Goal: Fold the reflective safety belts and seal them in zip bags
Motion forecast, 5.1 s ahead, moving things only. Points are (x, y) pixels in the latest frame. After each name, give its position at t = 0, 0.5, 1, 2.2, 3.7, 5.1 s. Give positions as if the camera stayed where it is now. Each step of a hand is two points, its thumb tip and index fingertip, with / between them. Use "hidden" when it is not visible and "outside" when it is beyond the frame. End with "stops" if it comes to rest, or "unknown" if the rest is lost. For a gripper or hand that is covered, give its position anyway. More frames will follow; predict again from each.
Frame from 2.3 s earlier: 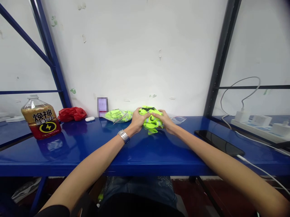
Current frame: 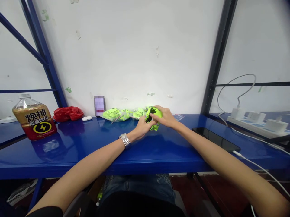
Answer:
neon yellow reflective safety belt: (153, 118) (157, 120) (156, 121) (168, 111) (155, 120) (159, 117)
clear empty zip bag: (178, 118) (178, 118) (178, 118) (155, 118) hidden (135, 111)
left hand: (159, 121)/(157, 117) (161, 123)/(158, 116) (159, 124)/(149, 111) (157, 118)/(150, 114) unknown
right hand: (151, 115)/(151, 109) (157, 122)/(152, 116) (155, 121)/(152, 117) (165, 108)/(168, 105) (157, 120)/(151, 113) (154, 113)/(156, 110)

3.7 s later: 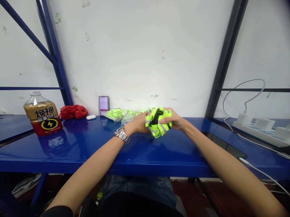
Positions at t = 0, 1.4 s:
right hand: (161, 122)/(155, 115) (158, 115)/(160, 112)

